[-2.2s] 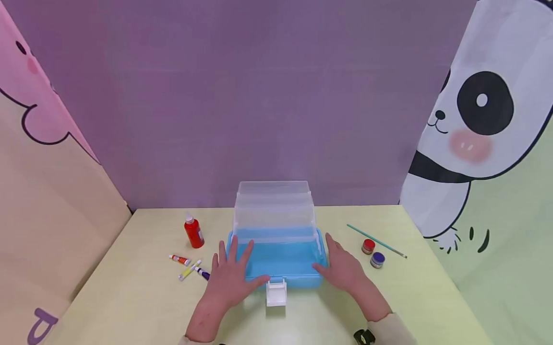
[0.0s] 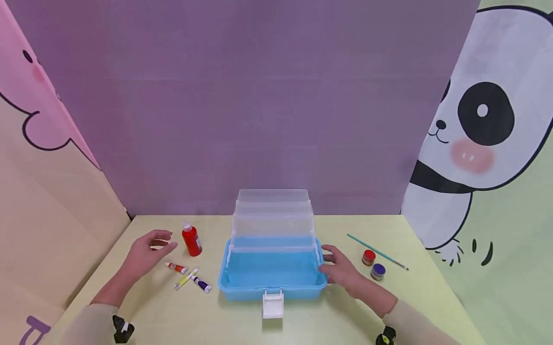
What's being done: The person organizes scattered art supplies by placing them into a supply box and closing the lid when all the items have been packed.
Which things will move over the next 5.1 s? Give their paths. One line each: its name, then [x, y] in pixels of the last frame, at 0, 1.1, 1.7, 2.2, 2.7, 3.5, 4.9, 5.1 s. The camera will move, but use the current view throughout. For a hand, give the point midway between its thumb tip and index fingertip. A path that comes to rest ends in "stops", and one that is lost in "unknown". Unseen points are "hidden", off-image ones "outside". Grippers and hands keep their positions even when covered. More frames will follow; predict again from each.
red paint bottle: [192, 241] [193, 241] [194, 242] [186, 237] [191, 232] [229, 245] [274, 259] [274, 258]
left hand: [170, 238] [186, 233] [190, 237] [185, 234] [187, 233] [223, 245] [264, 260] [265, 258]

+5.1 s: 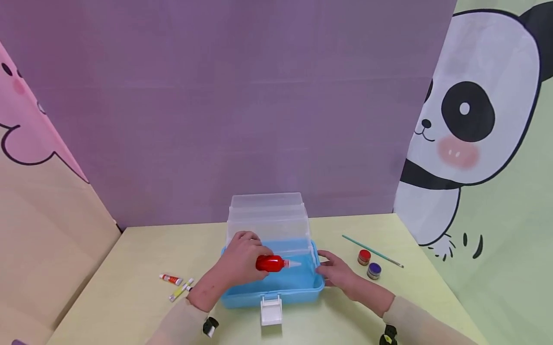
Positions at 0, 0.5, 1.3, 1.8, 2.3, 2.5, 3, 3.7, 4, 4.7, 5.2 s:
red paint bottle: [271, 264] [273, 265] [271, 277] stops
left hand: [262, 264] [263, 265] [263, 260] [252, 262] [228, 259] [219, 259] [190, 268] [165, 271] [159, 271] [161, 275] [163, 279]

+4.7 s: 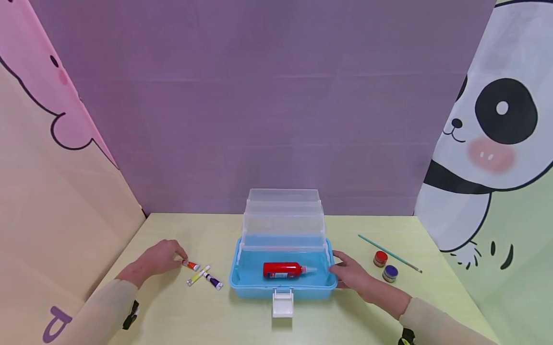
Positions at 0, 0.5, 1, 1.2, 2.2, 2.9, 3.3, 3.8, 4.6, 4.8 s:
orange paint tube: [192, 265] [193, 264] [192, 261] [192, 259] [220, 234] [243, 225] [250, 223] [257, 220] stops
left hand: [180, 260] [181, 264] [180, 264] [180, 263] [208, 239] [229, 228] [236, 228] [244, 226] [248, 224] [249, 222]

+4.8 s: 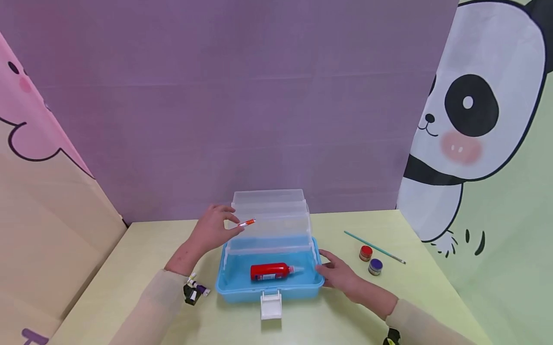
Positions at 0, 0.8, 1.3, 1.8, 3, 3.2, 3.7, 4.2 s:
orange paint tube: [247, 223] [253, 239] stops
yellow paint tube: [184, 284] [184, 284] [184, 284] [184, 284] [187, 281] [186, 281] [172, 276] [173, 263]
left hand: [235, 225] [210, 243] [189, 262] [180, 275] [179, 283] [176, 285] [162, 277] [165, 266]

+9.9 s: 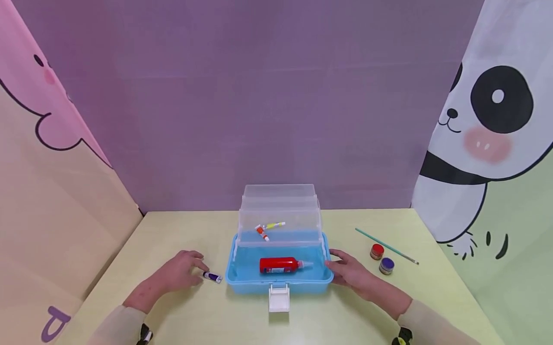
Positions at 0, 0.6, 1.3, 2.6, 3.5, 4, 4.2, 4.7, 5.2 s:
purple paint tube: [212, 277] [214, 275] [214, 253] [242, 225] [273, 221] [281, 221] [282, 220] [283, 236] [283, 236]
left hand: [199, 274] [202, 275] [203, 256] [230, 227] [260, 222] [268, 223] [269, 222] [271, 223] [255, 222]

